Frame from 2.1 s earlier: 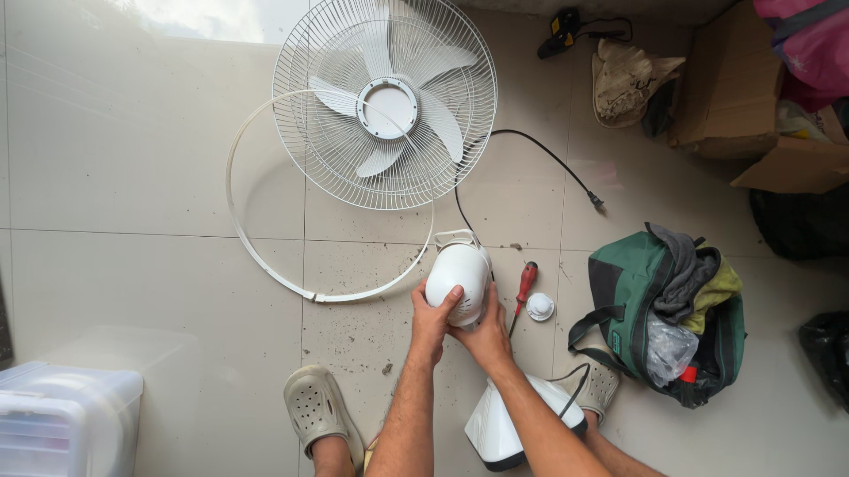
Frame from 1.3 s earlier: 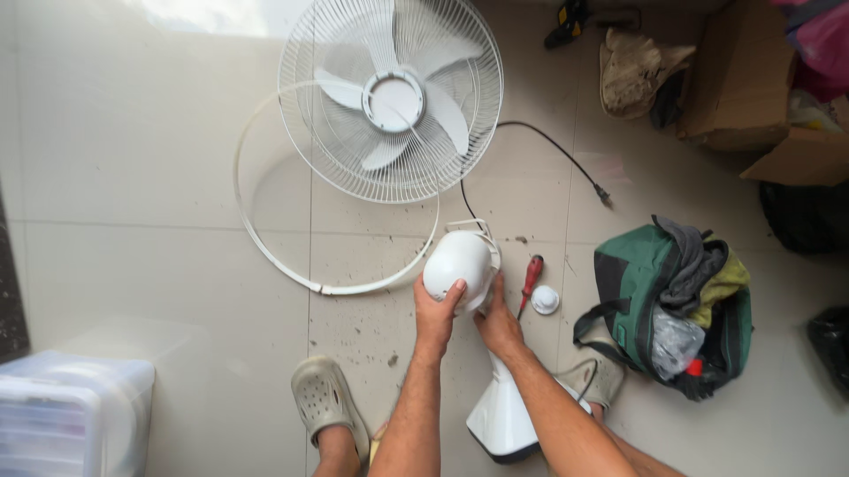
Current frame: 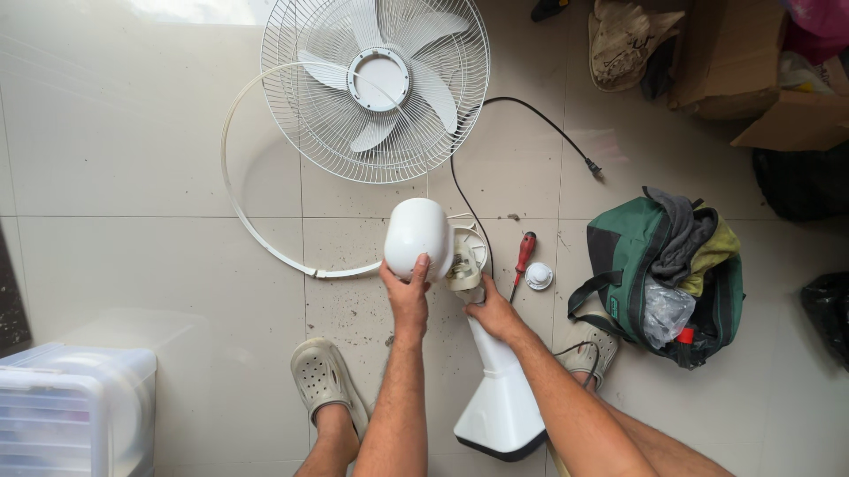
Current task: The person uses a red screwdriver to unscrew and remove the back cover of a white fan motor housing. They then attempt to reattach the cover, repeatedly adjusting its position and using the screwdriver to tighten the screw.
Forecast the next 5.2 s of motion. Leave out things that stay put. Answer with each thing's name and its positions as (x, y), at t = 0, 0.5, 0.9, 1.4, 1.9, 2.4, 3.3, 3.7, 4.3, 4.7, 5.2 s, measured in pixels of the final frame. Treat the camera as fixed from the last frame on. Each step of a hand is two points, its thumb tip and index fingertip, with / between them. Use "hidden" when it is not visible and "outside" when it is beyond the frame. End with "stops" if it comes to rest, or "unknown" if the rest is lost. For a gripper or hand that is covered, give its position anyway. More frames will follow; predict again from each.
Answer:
white domed motor cover: (418, 238) (421, 240) (478, 244) (462, 289) (460, 279) (453, 271) (433, 268) (437, 264) (465, 266) (451, 280) (452, 281)
white fan stand with motor: (494, 348) (472, 351) (472, 351) (472, 351) (472, 351) (472, 351) (472, 351) (469, 344) (479, 359) (514, 361) (532, 361)
left hand: (424, 261)/(390, 256) (419, 269)/(396, 254) (427, 270)/(425, 232) (415, 243)/(446, 238) (411, 252)/(433, 239) (409, 255)/(433, 255) (397, 266)/(394, 265) (388, 275)/(391, 269) (404, 273)/(417, 273) (398, 278)/(432, 281) (402, 275)/(423, 268)
right hand: (466, 308)/(483, 271) (477, 282)/(500, 254) (506, 249)/(514, 225) (449, 334)/(480, 308) (451, 332)/(479, 303) (496, 261)/(461, 263) (454, 283)/(473, 267) (452, 328)/(473, 294) (467, 339)/(469, 315) (482, 339)/(478, 309) (446, 323)/(498, 261)

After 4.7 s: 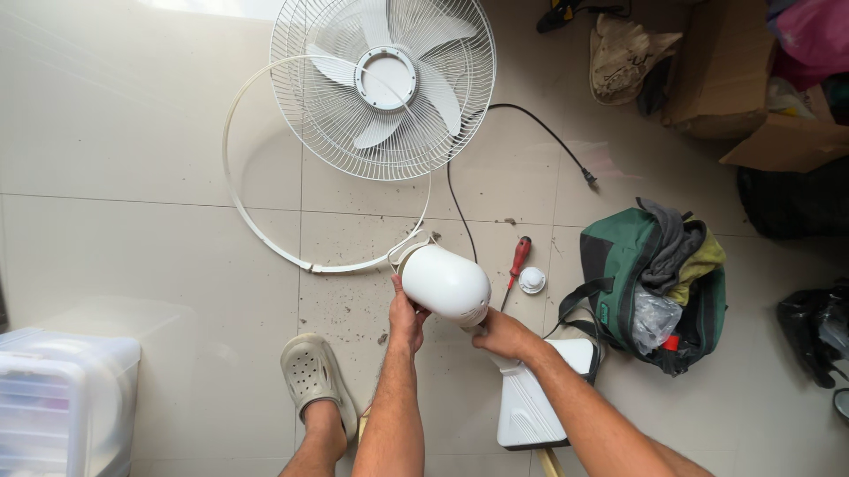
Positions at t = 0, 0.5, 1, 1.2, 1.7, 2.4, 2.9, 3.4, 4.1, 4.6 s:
white domed motor cover: (446, 284) (449, 282) (447, 278) (444, 281) (441, 285) (442, 264) (469, 302) (481, 306) (476, 299) (474, 302)
white fan stand with motor: (507, 362) (526, 362) (529, 339) (529, 343) (500, 353) (496, 415) outside outside outside outside
left hand: (393, 279)/(426, 284) (398, 275)/(418, 270) (402, 277)/(433, 280) (398, 279)/(428, 279) (393, 278)/(418, 276) (386, 271)/(425, 246) (379, 289)/(441, 265) (398, 283)/(456, 270) stops
right hand: (473, 343)/(471, 313) (441, 324)/(494, 264) (437, 319)/(483, 256) (439, 322)/(480, 258) (486, 300)/(462, 274) (484, 300)/(461, 268) (512, 393)/(513, 287) (475, 385)/(530, 261) (467, 374)/(522, 259) (465, 378)/(520, 264)

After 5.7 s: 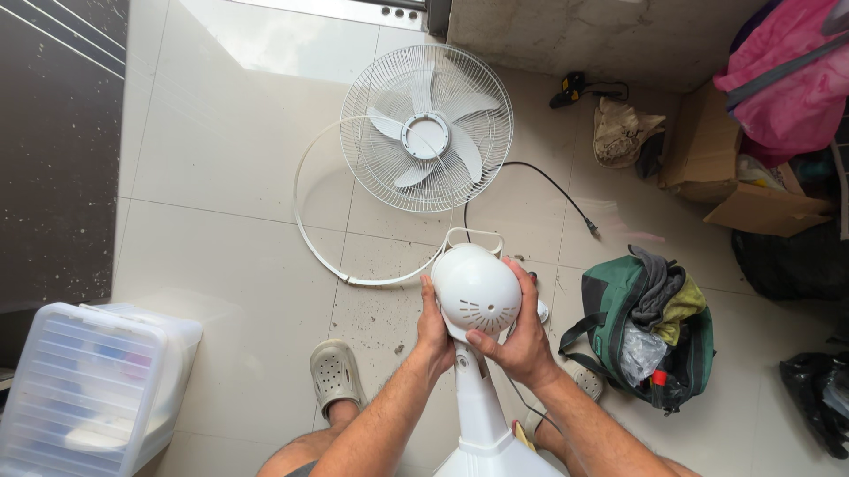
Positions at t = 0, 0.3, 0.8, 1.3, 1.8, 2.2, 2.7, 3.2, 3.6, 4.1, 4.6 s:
white fan stand with motor: (478, 404) (479, 405) (478, 407) (478, 399) (477, 404) (478, 405) (480, 407) (481, 408) (482, 410) (485, 416) (488, 418)
right hand: (469, 341)/(514, 266) (468, 343)/(511, 267) (463, 343)/(508, 267) (476, 336)/(519, 261) (472, 339)/(520, 263) (461, 340)/(517, 267) (463, 340)/(515, 266) (459, 336)/(509, 264) (458, 338)/(506, 264) (523, 305)/(510, 257) (522, 300)/(495, 257)

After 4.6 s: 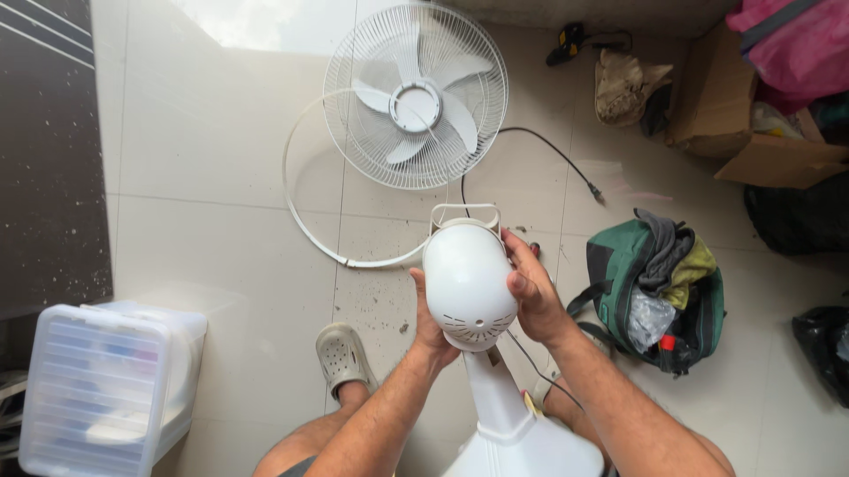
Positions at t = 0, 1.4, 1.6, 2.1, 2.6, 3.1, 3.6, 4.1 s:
left hand: (409, 271)/(470, 261) (417, 266)/(464, 264) (416, 267)/(461, 266) (418, 269)/(455, 270) stops
right hand: (520, 278)/(493, 232) (506, 276)/(497, 238) stops

